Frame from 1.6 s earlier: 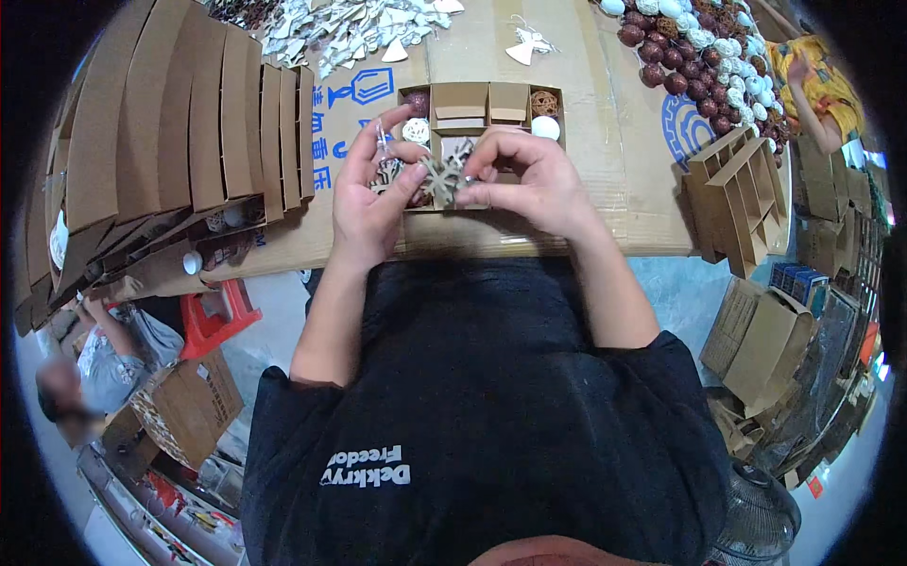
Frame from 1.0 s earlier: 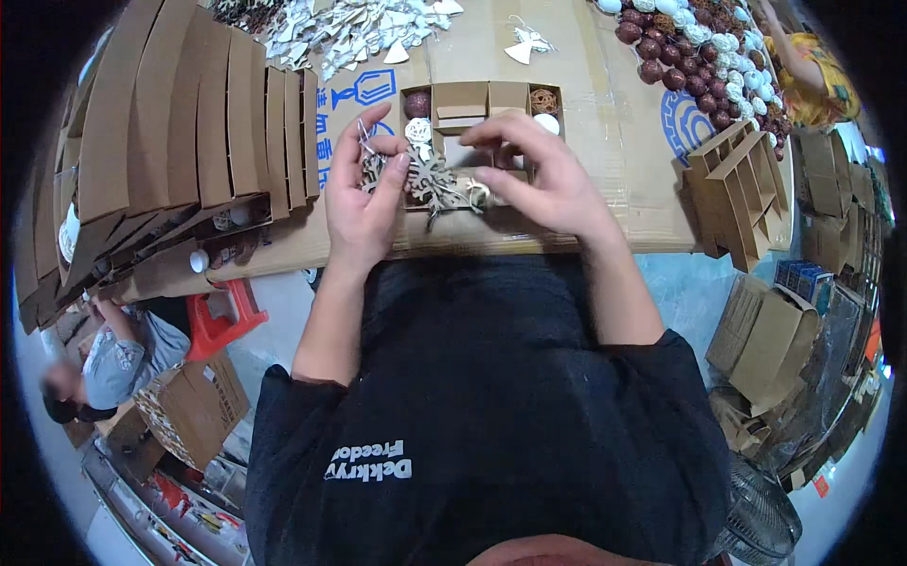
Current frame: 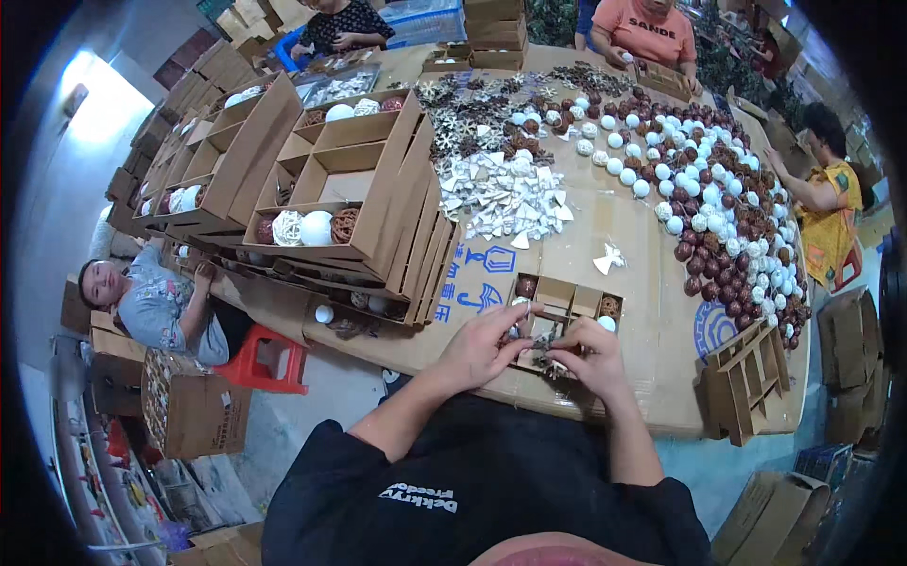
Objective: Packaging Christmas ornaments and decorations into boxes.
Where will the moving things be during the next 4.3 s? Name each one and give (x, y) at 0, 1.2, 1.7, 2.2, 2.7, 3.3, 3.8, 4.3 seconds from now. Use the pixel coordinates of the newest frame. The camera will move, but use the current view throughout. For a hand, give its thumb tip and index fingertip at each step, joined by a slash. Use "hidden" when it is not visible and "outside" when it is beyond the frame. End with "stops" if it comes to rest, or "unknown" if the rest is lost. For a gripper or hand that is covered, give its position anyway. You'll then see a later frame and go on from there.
bunch of wooden snowflake ornaments: (536, 350) (520, 335) (513, 333) (528, 331) (527, 331) (541, 359) (557, 339) (547, 347)
left hand: (528, 344)/(540, 303) (516, 325)/(506, 288) (520, 329)/(514, 293) (525, 323)/(528, 288) (516, 322)/(513, 285) (530, 373)/(555, 337) (550, 342)/(546, 280) (557, 354)/(560, 296)
right hand: (550, 357)/(558, 348) (558, 339)/(565, 334) (537, 347)/(545, 331) (574, 322)/(579, 317) (538, 344)/(557, 322) (579, 308)/(571, 308) (610, 288)/(583, 309) (571, 292)/(570, 297)

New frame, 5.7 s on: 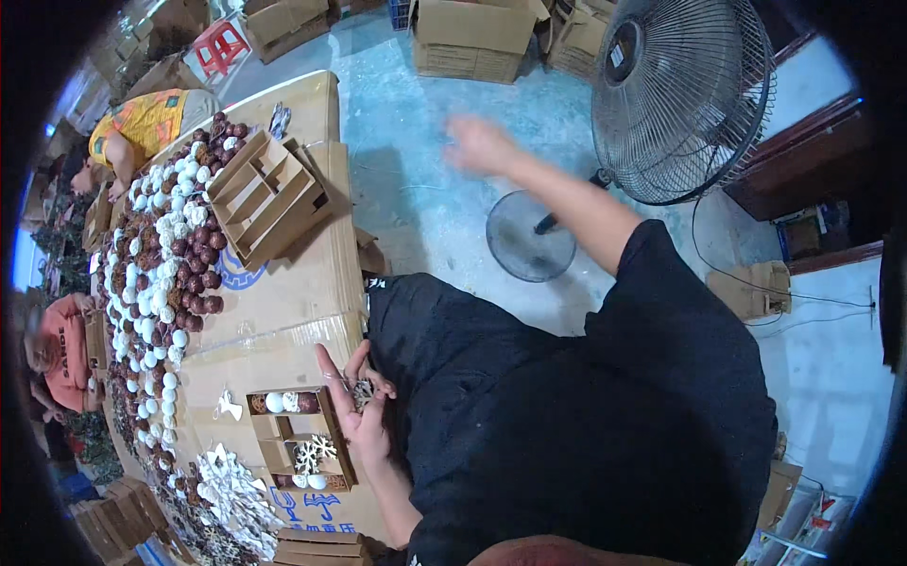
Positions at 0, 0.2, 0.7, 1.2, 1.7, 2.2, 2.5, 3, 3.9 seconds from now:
bunch of wooden snowflake ornaments: (363, 392) (356, 375) (354, 359) (360, 352) (356, 382) (366, 479) (377, 482) (376, 509) (293, 496)
black pedestal fan: (669, 92) (676, 97) (703, 132) (707, 136) (589, 50) stops
left hand: (384, 389)/(319, 346) (380, 376)/(319, 328) (373, 368)/(328, 304) (379, 358)/(330, 296) (337, 373)/(312, 332) (342, 486)/(311, 444) (346, 497)/(324, 445) (360, 519)/(320, 478) (300, 471)/(253, 504)
right hand: (452, 145)/(459, 133) (570, 76)/(579, 78) (683, 168)/(689, 185) (672, 165)/(678, 171) (519, 184)/(527, 193) (333, 465)/(337, 466) (338, 454)/(343, 459) (310, 448)/(305, 440) (241, 486)/(248, 492)

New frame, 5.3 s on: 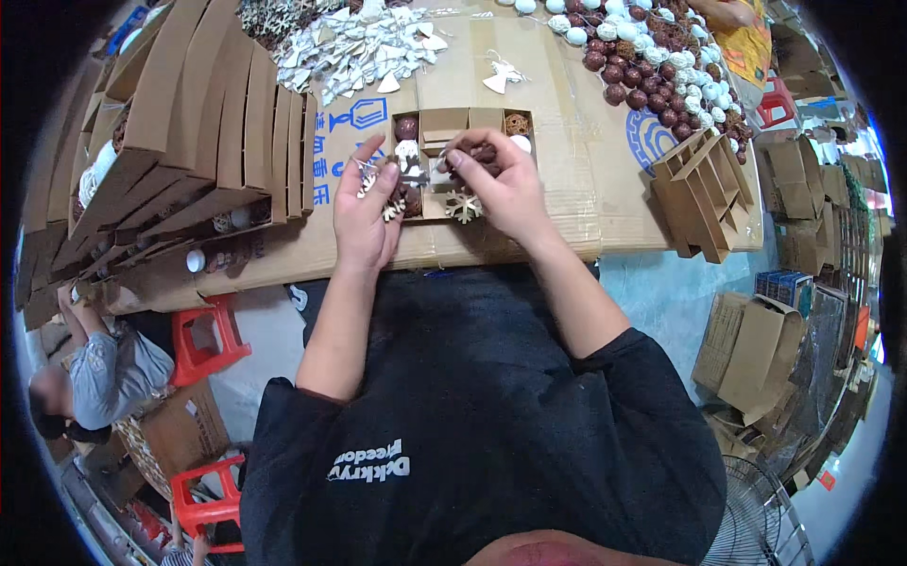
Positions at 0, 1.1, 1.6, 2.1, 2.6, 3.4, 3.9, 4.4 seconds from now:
bunch of wooden snowflake ornaments: (388, 191) hidden (397, 303) (364, 161) (351, 199) (414, 203) (536, 237) (584, 255)
pale wooden snowflake ornament: (463, 207) (463, 207) (463, 207) (463, 207) (463, 207) (510, 222) (536, 232) (582, 251)
dark wooden snowflake ornaments: (468, 160) (494, 102) (549, 139) (404, 74) hidden hidden hidden hidden
left hand: (391, 165)/(383, 137) (636, 253)/(689, 223) (411, 309)/(432, 253) (346, 132)/(361, 99) (335, 177)/(334, 149) (430, 195)/(409, 141) (540, 243)/(566, 200) (583, 264)/(616, 235)
right hand: (453, 157)/(451, 150) (490, 80)/(469, 63) (544, 137)/(539, 109) (400, 86)/(407, 67) (336, 44)/(358, 7) (459, 203)/(458, 169) (606, 307)/(665, 276) outside

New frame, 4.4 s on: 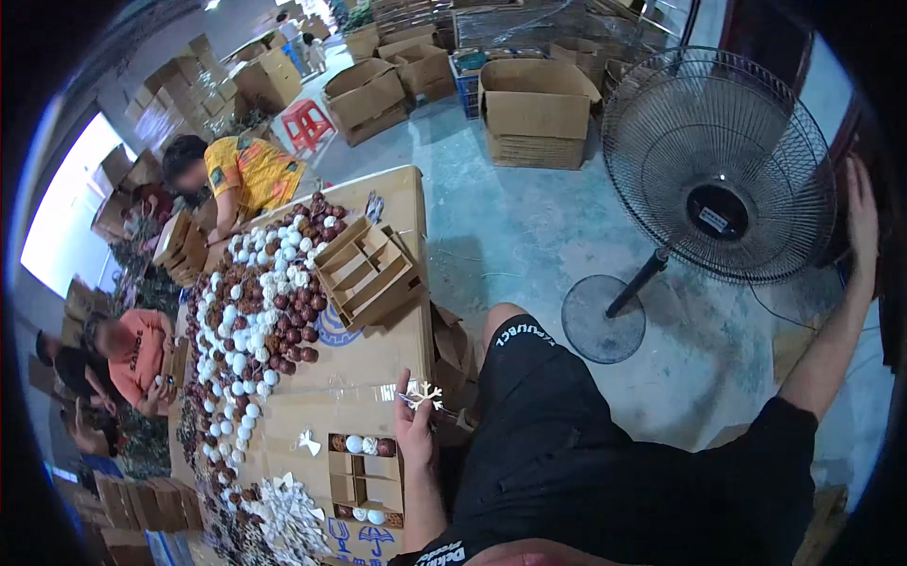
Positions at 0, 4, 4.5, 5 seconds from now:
pale wooden snowflake ornament: (424, 396) (429, 381) stops
left hand: (430, 401)/(406, 370) (430, 383)/(409, 359) stops

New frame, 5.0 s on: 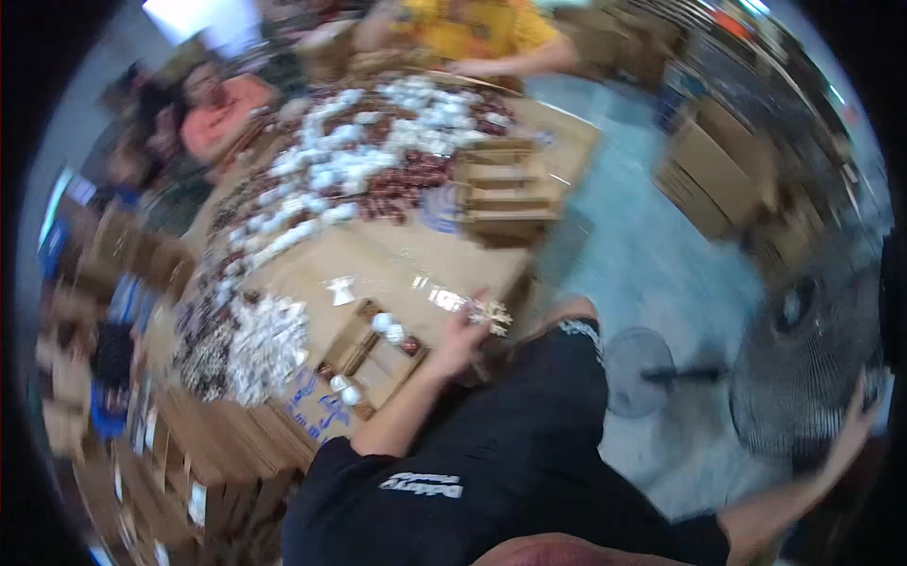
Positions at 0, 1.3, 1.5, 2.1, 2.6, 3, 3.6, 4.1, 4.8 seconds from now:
bunch of wooden snowflake ornaments: (490, 317) (459, 350) (454, 361) (414, 375) (392, 362) (394, 365) (398, 382) (412, 387) (402, 424)
pale wooden snowflake ornament: (493, 317) (459, 349) (454, 361) hidden hidden hidden hidden hidden hidden
left hand: (497, 324)/(496, 289) (465, 357)/(450, 310) (450, 363)/(435, 323) (424, 379)/(391, 347) (407, 367)/(364, 341) (412, 361)/(357, 338) (399, 411)/(370, 381) (409, 391)/(403, 378) (351, 415)/(370, 366)

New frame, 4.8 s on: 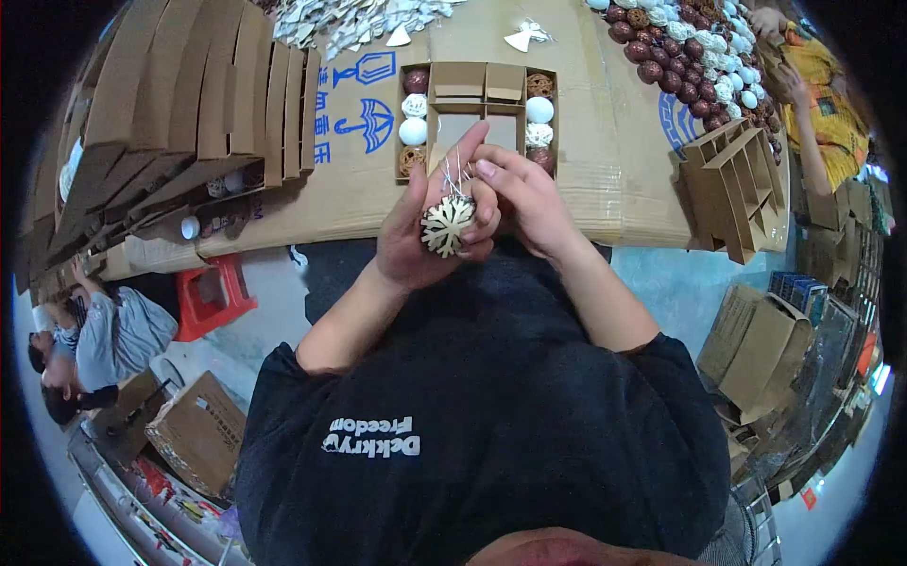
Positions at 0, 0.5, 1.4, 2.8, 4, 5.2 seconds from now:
bunch of wooden snowflake ornaments: (448, 226) (412, 242) (446, 114) (442, 90) hidden hidden
divided cardboard box with ball ornaments: (478, 122) (478, 122) (478, 122) (465, 140) hidden hidden
left hand: (413, 163)/(488, 129) (400, 204)/(445, 212) (384, 154)/(374, 123) (371, 171)/(360, 137) unknown
right hand: (490, 155)/(463, 169) (472, 169)/(464, 183) (459, 112)/(471, 104) (608, 105)/(612, 108) (565, 122)/(568, 130) (565, 126)/(569, 134)

